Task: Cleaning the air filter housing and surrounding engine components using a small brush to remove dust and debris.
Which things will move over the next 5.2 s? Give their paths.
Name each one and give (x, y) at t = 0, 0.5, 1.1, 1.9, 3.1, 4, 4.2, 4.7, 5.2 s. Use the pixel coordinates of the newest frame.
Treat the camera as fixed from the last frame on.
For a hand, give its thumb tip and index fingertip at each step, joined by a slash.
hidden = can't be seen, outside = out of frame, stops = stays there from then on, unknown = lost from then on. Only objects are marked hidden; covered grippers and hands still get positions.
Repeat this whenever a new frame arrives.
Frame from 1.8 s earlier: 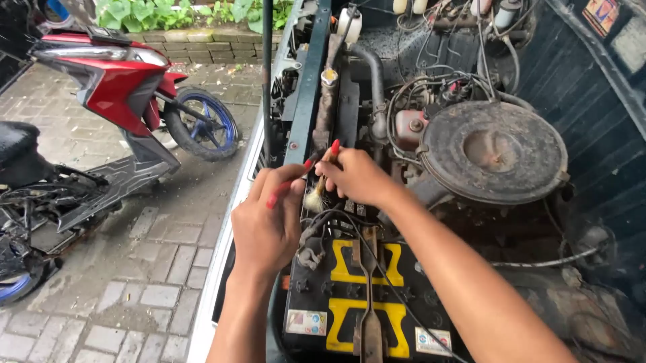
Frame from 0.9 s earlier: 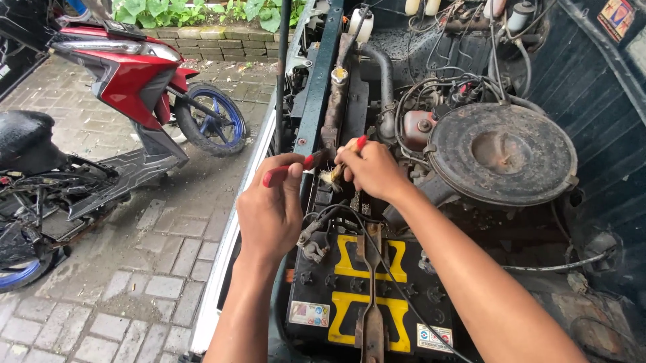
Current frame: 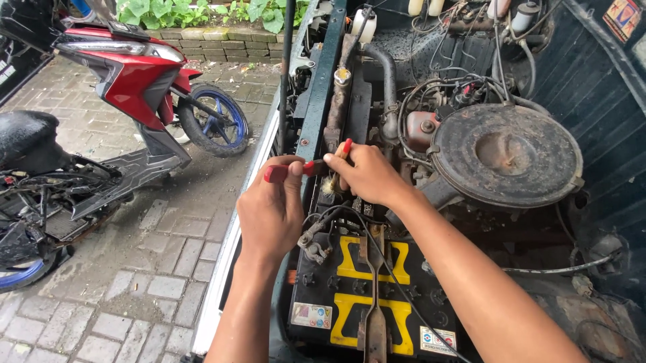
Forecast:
red-handled flat brush with dark bristles: (295, 170) (296, 170) (293, 170) (294, 170) (372, 211) (412, 211) (408, 205) (410, 197) (412, 205)
round wooden brush with red tip and pale bristles: (336, 168) (337, 166) (332, 175) (334, 163) (420, 251) (436, 250) (438, 248) (448, 238) (430, 263)
left hand: (294, 165)/(301, 165) (294, 165)/(300, 162) (289, 166)/(296, 163) (297, 163)/(297, 163) (373, 210)/(376, 202) (422, 211)/(404, 217) (420, 205)/(396, 215) (426, 203)/(407, 211) (427, 211)/(410, 216)
right hand: (329, 159)/(339, 179) (332, 143)/(333, 167) (326, 159)/(337, 185) (324, 153)/(336, 169) (420, 257)/(411, 257) (435, 252)/(438, 258) (436, 249)/(439, 250) (441, 242)/(433, 250) (425, 262)/(426, 273)

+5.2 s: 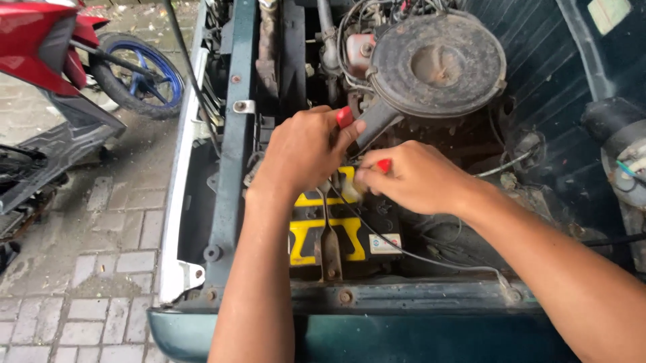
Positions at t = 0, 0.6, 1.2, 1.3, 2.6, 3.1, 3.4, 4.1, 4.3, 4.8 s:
red-handled flat brush with dark bristles: (346, 126) (338, 131) (336, 131) (338, 132) (367, 137) (363, 138) (359, 136) (363, 142) stops
round wooden brush with red tip and pale bristles: (367, 178) (387, 140) (395, 153) (392, 163) (421, 138) (418, 142) (418, 143) (414, 145) (416, 143) (409, 146)
left hand: (359, 129)/(347, 139) (348, 140)/(335, 146) (343, 132)/(334, 130) (344, 133)/(335, 130) (374, 127)/(351, 153) (365, 127)/(351, 150) (359, 120)/(347, 148) (365, 127)/(354, 147) stops
right hand: (362, 178)/(365, 188) (375, 172)/(373, 183) (393, 151)/(392, 167) (393, 159)/(398, 179) (422, 113)/(440, 136) (413, 113)/(442, 140) (414, 113)/(443, 141) (408, 113)/(436, 141) (409, 111)/(439, 139) (403, 111)/(434, 140)

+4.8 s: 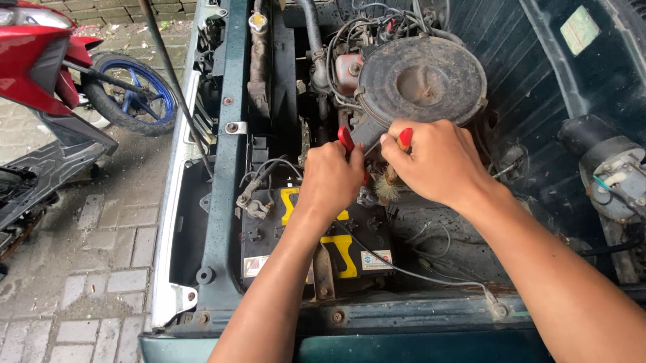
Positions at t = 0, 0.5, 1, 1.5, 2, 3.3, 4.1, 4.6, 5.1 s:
red-handled flat brush with dark bristles: (355, 159) (332, 142) (333, 141) (334, 143) (336, 144) (336, 146) (337, 146) (332, 152) (311, 167)
round wooden brush with red tip and pale bristles: (395, 165) (395, 178) (386, 199) (387, 193) (405, 192) (386, 222) (401, 205) (373, 238) (375, 258)
left hand: (357, 146)/(348, 164) (333, 125)/(327, 155) (343, 129)/(335, 153) (342, 133)/(335, 156) (343, 135)/(334, 158) (345, 137)/(337, 152) (344, 138)/(333, 158) (335, 136)/(324, 159) (315, 151)/(316, 164)
right hand: (388, 131)/(418, 159) (381, 166)/(400, 189) (367, 185)/(381, 215) (380, 184)/(408, 203) (405, 189)/(421, 209) (380, 223)/(388, 246) (398, 204)/(396, 226) (367, 237)/(368, 262) (368, 260)/(375, 285)

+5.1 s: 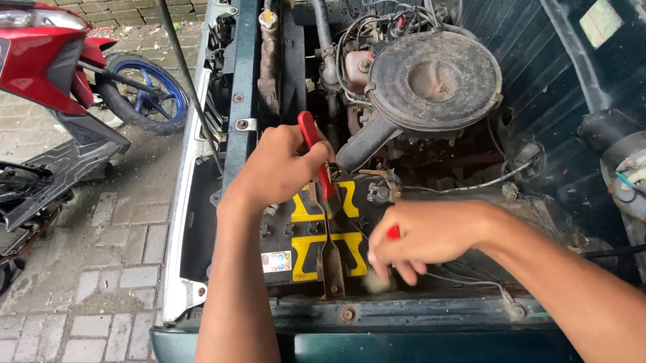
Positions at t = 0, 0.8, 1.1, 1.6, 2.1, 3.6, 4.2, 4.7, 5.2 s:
red-handled flat brush with dark bristles: (320, 164) (346, 204) (341, 203) (340, 198) (346, 202) (331, 166) (335, 158) (332, 144) (334, 139)
round wooden brush with red tip and pale bristles: (385, 257) (411, 252) (416, 256) (384, 228) (425, 233) (368, 248) (380, 261) (375, 193) (372, 211)
left hand: (324, 148)/(325, 161) (350, 189)/(344, 201) (344, 188)/(340, 200) (349, 184)/(343, 193) (352, 188)/(342, 198) (337, 146)/(346, 154) (340, 141)/(336, 152) (349, 138)/(332, 154) (346, 130)/(337, 151)
right hand: (378, 258)/(384, 284) (398, 248)/(414, 277) (400, 251)/(418, 279) (379, 220)/(381, 247) (409, 232)/(421, 255) (352, 239)/(366, 271) (358, 256)/(387, 282) (368, 201)/(369, 214) (369, 212)/(365, 227)

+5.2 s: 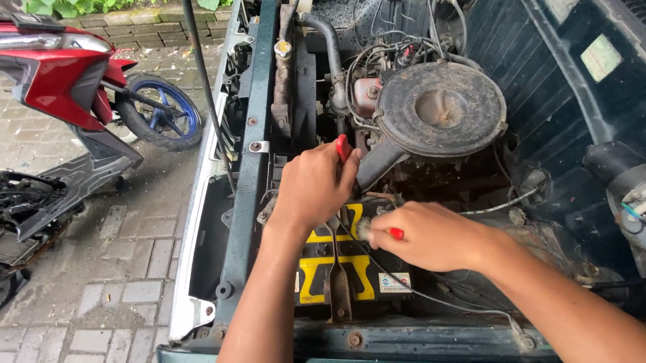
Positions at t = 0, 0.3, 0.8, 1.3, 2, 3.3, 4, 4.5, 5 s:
red-handled flat brush with dark bristles: (343, 161) (345, 163) (347, 165) (361, 183) (353, 168) (353, 172) (351, 171) (352, 170) (358, 170)
round wooden brush with red tip and pale bristles: (378, 232) (413, 229) (415, 228) (432, 158) (408, 189) (407, 211) (402, 218) (400, 206) (395, 215)
left hand: (355, 153)/(345, 173) (356, 154)/(344, 172) (364, 159)/(348, 173) (368, 179)/(356, 188) (361, 168)/(352, 177) (360, 176)/(351, 180) (357, 177)/(350, 176) (359, 177)/(354, 174) (360, 179)/(357, 171)
right hand: (376, 233)/(371, 248) (415, 231)/(427, 256) (416, 237)/(405, 250) (431, 169)/(421, 163) (401, 182)/(402, 206) (392, 194)/(404, 224) (389, 205)/(419, 230) (386, 195)/(416, 224) (379, 203)/(414, 227)

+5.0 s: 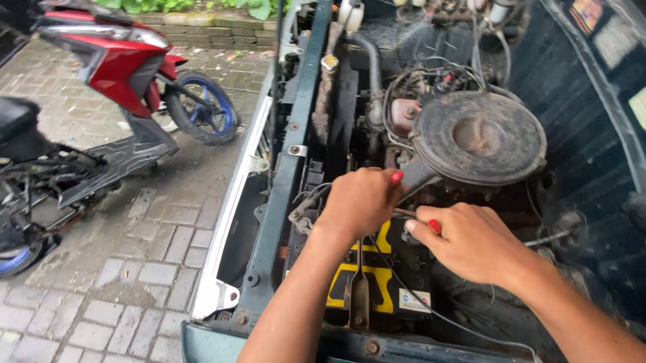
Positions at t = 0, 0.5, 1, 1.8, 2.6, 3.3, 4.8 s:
red-handled flat brush with dark bristles: (395, 184) (390, 186) (372, 184) (390, 188) (373, 193) (380, 206) (378, 205)
left hand: (396, 192)/(393, 184) (400, 186)/(381, 203) (386, 189)/(370, 196) (396, 189)/(385, 204) (377, 183)/(366, 196) (389, 202)/(379, 209) (388, 198)/(375, 206)
right hand: (414, 216)/(447, 244) (406, 229)/(439, 247) (407, 225)/(434, 249) (404, 226)/(432, 251) (403, 228)/(433, 252) (407, 221)/(437, 248) (432, 242)/(437, 255)

